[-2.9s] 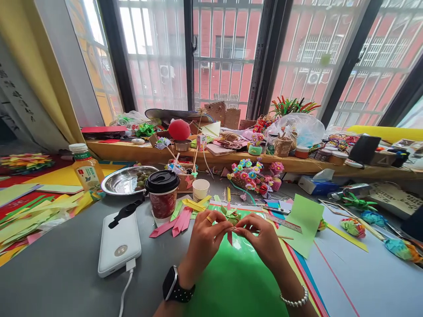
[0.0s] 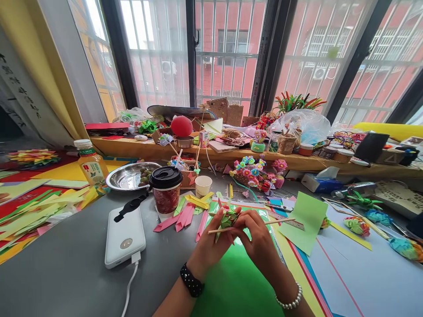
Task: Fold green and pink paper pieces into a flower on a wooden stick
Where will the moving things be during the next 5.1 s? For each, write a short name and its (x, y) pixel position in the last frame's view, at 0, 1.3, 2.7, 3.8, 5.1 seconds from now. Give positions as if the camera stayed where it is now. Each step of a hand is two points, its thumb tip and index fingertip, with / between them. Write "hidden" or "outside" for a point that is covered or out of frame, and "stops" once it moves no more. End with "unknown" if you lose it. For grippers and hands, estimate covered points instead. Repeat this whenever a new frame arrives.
green and pink paper flower: (228, 221) (229, 220) (229, 221) (226, 214) (235, 209)
thin wooden stick: (252, 225) (253, 227) (256, 231) (266, 228) (259, 220)
left hand: (224, 210)/(233, 211) (225, 209)/(239, 213) (223, 211)/(231, 211) (233, 226)/(227, 200) (223, 221)/(233, 208)
right hand: (237, 226)/(235, 231) (235, 225)/(237, 231) (235, 230)/(232, 233) (245, 222)/(243, 222) (251, 218)/(252, 217)

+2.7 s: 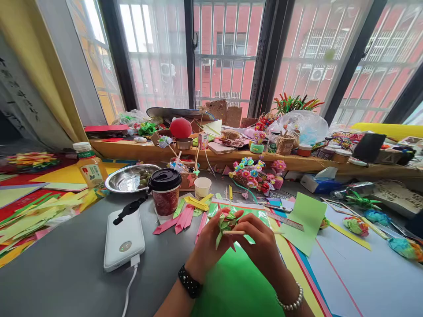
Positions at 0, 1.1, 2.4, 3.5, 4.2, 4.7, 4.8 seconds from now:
green and pink paper flower: (228, 223) (225, 216) (234, 211) (238, 209) (240, 218) (238, 219) (239, 222)
thin wooden stick: (254, 232) (265, 229) (258, 221) (263, 220) (271, 216) (263, 230) (261, 232)
left hand: (222, 213)/(230, 212) (232, 228)/(226, 201) (222, 222)/(232, 209) (233, 225)/(224, 201) (229, 218)/(225, 213) (233, 226)/(235, 214) (234, 227)/(240, 216)
right hand: (234, 231)/(231, 235) (244, 223)/(242, 224) (250, 219)/(251, 219) (254, 217)/(253, 221) (257, 213)/(254, 203) (245, 220)/(242, 212) (244, 222)/(239, 212)

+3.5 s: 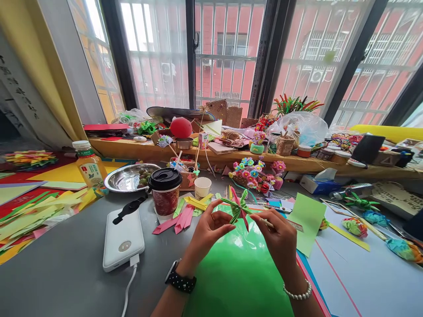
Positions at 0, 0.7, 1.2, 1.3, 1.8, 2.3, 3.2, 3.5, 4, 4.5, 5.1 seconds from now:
green and pink paper flower: (239, 209) (240, 218) (238, 219) (239, 222) (240, 217) (240, 219) (238, 243) (237, 247) (238, 251) (237, 250) (236, 246)
thin wooden stick: (263, 220) (271, 216) (263, 230) (261, 232) (259, 235) (260, 235) (259, 227) stops
left hand: (234, 225)/(224, 201) (229, 218)/(226, 213) (233, 226)/(236, 214) (235, 227)/(241, 216) (235, 225)/(239, 219) (235, 226)/(238, 222) (236, 230)/(235, 233) (238, 233)/(235, 233) (240, 236)/(236, 235) (241, 236)/(237, 235) (237, 231)/(233, 232)
right hand: (254, 217)/(253, 221) (257, 213)/(254, 203) (246, 220)/(242, 212) (244, 222)/(240, 212) (243, 224)/(239, 214) (245, 224)/(239, 215) (240, 229)/(239, 228) (238, 231)/(245, 234) (238, 236)/(244, 236) (243, 234)/(246, 237) (240, 229)/(242, 231)

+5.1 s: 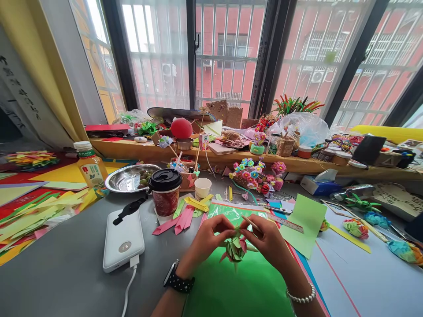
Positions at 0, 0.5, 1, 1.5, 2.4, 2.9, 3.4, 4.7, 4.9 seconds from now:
green and pink paper flower: (235, 247) (236, 246) (236, 243) (236, 241) (234, 238) (233, 233) (234, 237) (232, 244) (230, 241)
left hand: (237, 232)/(233, 233) (237, 235)/(233, 232) (236, 233)/(233, 231) (234, 234)/(235, 230) (233, 229)/(235, 231) (238, 241)/(238, 221) (243, 245)/(244, 229) (236, 225)/(231, 230) (234, 224)/(229, 228)

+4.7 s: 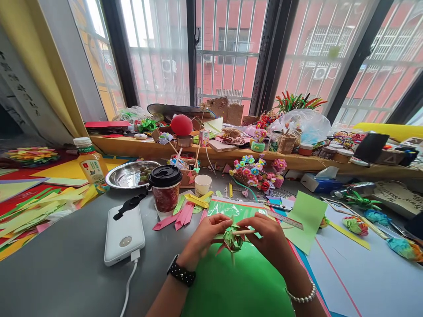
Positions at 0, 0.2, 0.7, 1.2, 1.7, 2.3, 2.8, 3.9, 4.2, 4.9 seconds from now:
green and pink paper flower: (232, 240) (230, 237) (229, 235) (230, 215) (240, 213) (240, 212) (239, 212) (229, 220) (229, 220) (229, 216)
thin wooden stick: (259, 229) (260, 231) (258, 233) (262, 217) (263, 215) (259, 216) (258, 217) (251, 224) (251, 224) (258, 229)
left hand: (236, 221)/(231, 225) (234, 220)/(229, 224) (234, 219)/(229, 223) (226, 215)/(228, 213) (232, 225)/(240, 224) (229, 225)/(237, 224) (229, 225)/(238, 226) (241, 233)/(236, 208) (241, 233)/(236, 210) (238, 226)/(235, 203)
right hand: (242, 228)/(238, 229) (242, 230)/(236, 231) (241, 233)/(235, 233) (249, 215)/(245, 217) (245, 217)/(251, 222) (243, 218)/(249, 223) (246, 217)/(245, 223) (242, 225)/(238, 226) stops

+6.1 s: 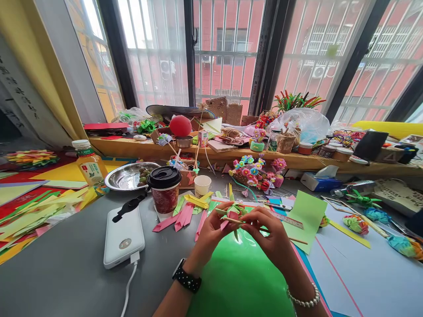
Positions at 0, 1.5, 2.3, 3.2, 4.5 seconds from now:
green and pink paper flower: (233, 216) (238, 224) (237, 221) (230, 217) (231, 218)
thin wooden stick: (262, 230) (271, 234) (272, 235) (260, 226) (260, 230)
left hand: (237, 223)/(233, 204) (234, 224)/(236, 225) (225, 213)/(229, 208) (231, 218)/(225, 199) (229, 216)/(225, 201)

